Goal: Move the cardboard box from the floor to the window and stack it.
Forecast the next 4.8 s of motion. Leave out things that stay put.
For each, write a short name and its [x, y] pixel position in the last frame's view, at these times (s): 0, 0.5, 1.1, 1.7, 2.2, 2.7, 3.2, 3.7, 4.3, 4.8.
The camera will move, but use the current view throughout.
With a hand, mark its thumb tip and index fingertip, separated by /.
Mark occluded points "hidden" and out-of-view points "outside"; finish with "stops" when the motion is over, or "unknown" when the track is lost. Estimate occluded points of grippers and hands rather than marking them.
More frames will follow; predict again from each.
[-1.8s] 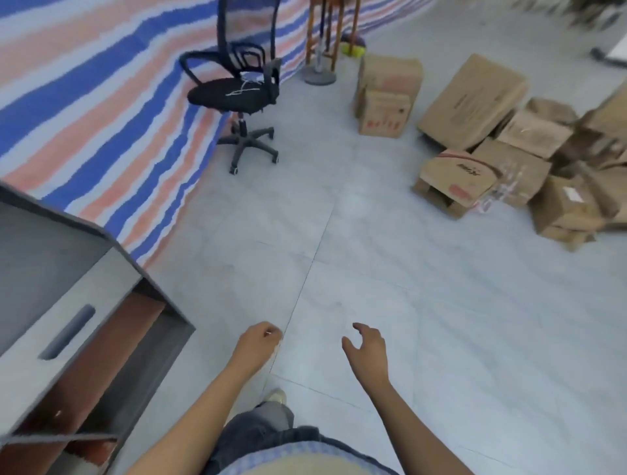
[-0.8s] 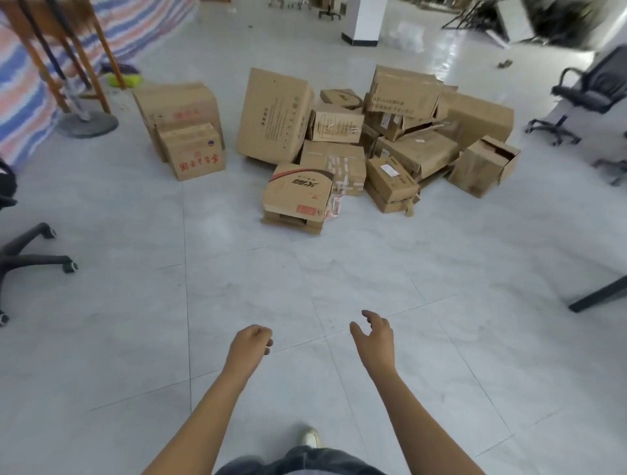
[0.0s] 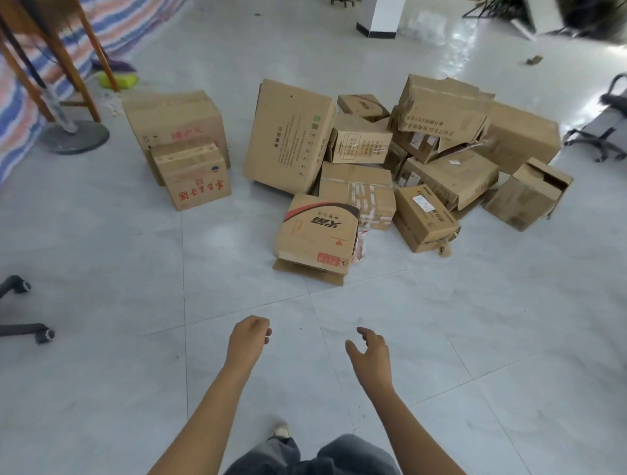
large flat cardboard box with black Chinese text: [289, 137] [289, 137] [289, 137] [289, 137] [289, 137] [289, 137] [289, 137] [289, 137] [301, 129] [306, 125]
left hand: [265, 321]/[270, 328] [283, 257]/[288, 261] [288, 209]/[293, 210] [210, 126]/[213, 128] [204, 121]/[207, 124] [236, 85]/[240, 84] [239, 78]/[242, 78] [233, 92]/[233, 87] [241, 99]/[241, 94] [258, 91]/[259, 86]
right hand: [350, 340]/[357, 327] [350, 263]/[357, 258] [337, 207]/[339, 207] [272, 148]/[276, 151] [263, 125]/[268, 129] [280, 94]/[284, 98] [284, 88]/[289, 93] [268, 75]/[273, 77] [265, 86]/[267, 86] [281, 75]/[283, 75]

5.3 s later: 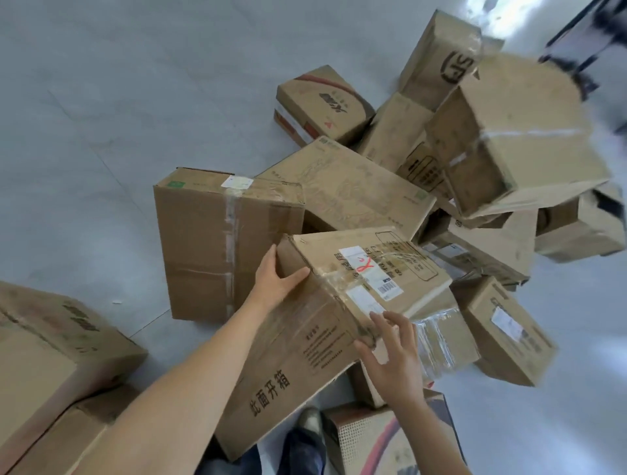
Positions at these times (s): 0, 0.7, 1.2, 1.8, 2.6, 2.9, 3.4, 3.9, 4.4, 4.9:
large flat cardboard box with black Chinese text: [333, 328] [358, 353] [333, 355] [388, 363] [401, 405] [459, 474] outside outside outside hidden
left hand: [311, 266]/[271, 241] [545, 329]/[503, 266] [458, 354]/[432, 306] [301, 361]/[270, 374] [377, 288]/[360, 277] [503, 316]/[476, 290] outside unknown
right hand: [357, 332]/[369, 308] [580, 416]/[561, 407] [521, 390]/[533, 377] [561, 394]/[563, 395] outside outside unknown

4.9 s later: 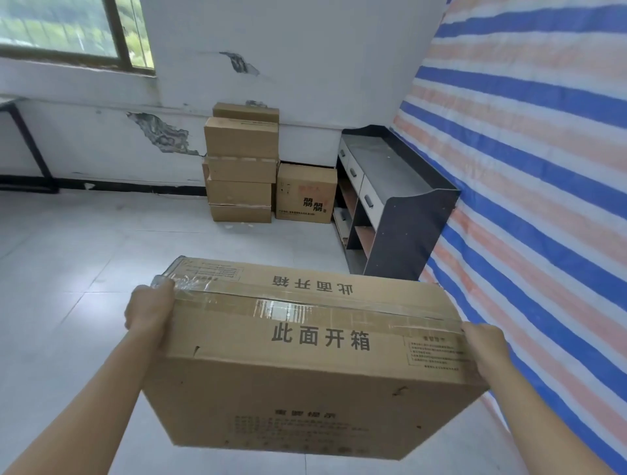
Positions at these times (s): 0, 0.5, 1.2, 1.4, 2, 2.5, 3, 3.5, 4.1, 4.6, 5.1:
large flat cardboard box with black Chinese text: [309, 355] [299, 266] [221, 197] [219, 174] [182, 146] [122, 136] [121, 124] [128, 119] [127, 120] [131, 124] [148, 134]
left hand: [162, 279]/[161, 299] [176, 220]/[168, 237] [118, 177]/[114, 194] [131, 158]/[133, 170] [107, 139]/[102, 153] [47, 132]/[45, 146] [56, 118]/[59, 126] [73, 114]/[70, 124] [87, 124]/[88, 127] [94, 128]/[91, 133] [113, 140]/[112, 143]
right hand: [464, 326]/[470, 335] [387, 233]/[388, 242] [290, 174]/[292, 180] [289, 171]/[291, 174] [233, 150]/[237, 153] [187, 144]/[192, 147] [176, 136]/[181, 139] [181, 136]/[184, 139] [178, 138]/[184, 141] [178, 139]/[183, 142] [189, 146]/[193, 149]

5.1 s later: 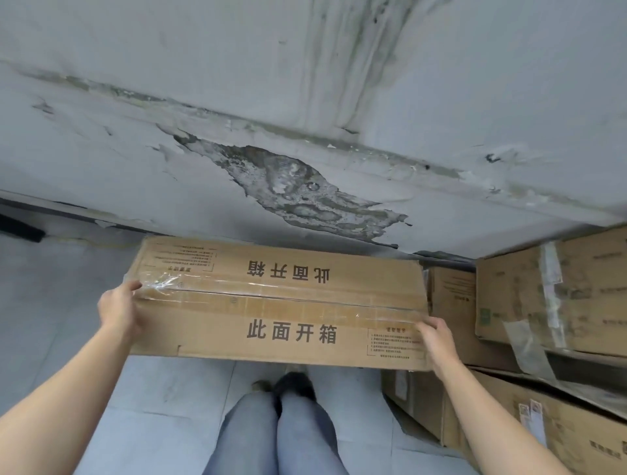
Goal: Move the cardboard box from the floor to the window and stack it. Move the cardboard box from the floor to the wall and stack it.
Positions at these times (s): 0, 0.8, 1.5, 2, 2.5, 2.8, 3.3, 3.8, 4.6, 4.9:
large flat cardboard box with black Chinese text: [279, 304] [308, 293] [310, 307] [314, 371] [314, 371] hidden hidden hidden hidden hidden
left hand: [138, 282]/[137, 283] [211, 287]/[187, 275] [196, 348]/[200, 346] outside unknown
right hand: [415, 325]/[419, 319] [391, 332]/[418, 323] [358, 356]/[374, 334] outside/[155, 431] outside unknown

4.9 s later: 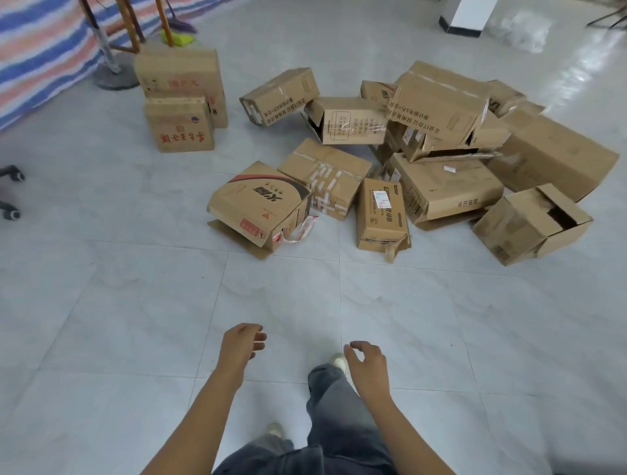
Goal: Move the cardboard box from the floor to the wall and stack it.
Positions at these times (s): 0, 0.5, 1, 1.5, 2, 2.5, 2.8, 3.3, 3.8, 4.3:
left hand: [259, 327]/[263, 329] [318, 210]/[321, 214] [380, 172]/[380, 176] [428, 129]/[432, 129] [473, 133]/[477, 134] [476, 133]/[477, 137] [466, 125]/[468, 129] [430, 97]/[420, 98] [407, 88]/[397, 86] [425, 79]/[415, 78]
right hand: [349, 345]/[348, 341] [383, 208]/[382, 210] [434, 194]/[432, 199] [470, 157]/[469, 163] [519, 152]/[514, 158] [520, 148]/[515, 155] [511, 137]/[506, 144] [486, 105]/[485, 112] [474, 118]/[476, 120] [502, 97]/[502, 100]

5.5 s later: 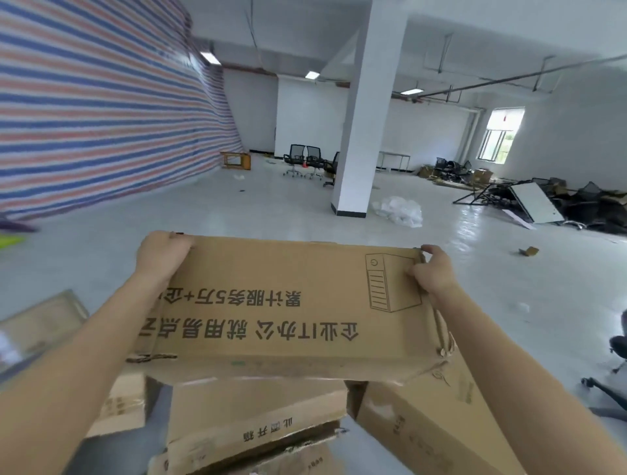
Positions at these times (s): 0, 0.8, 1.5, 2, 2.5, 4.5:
right hand: [410, 269]/[421, 246] outside unknown

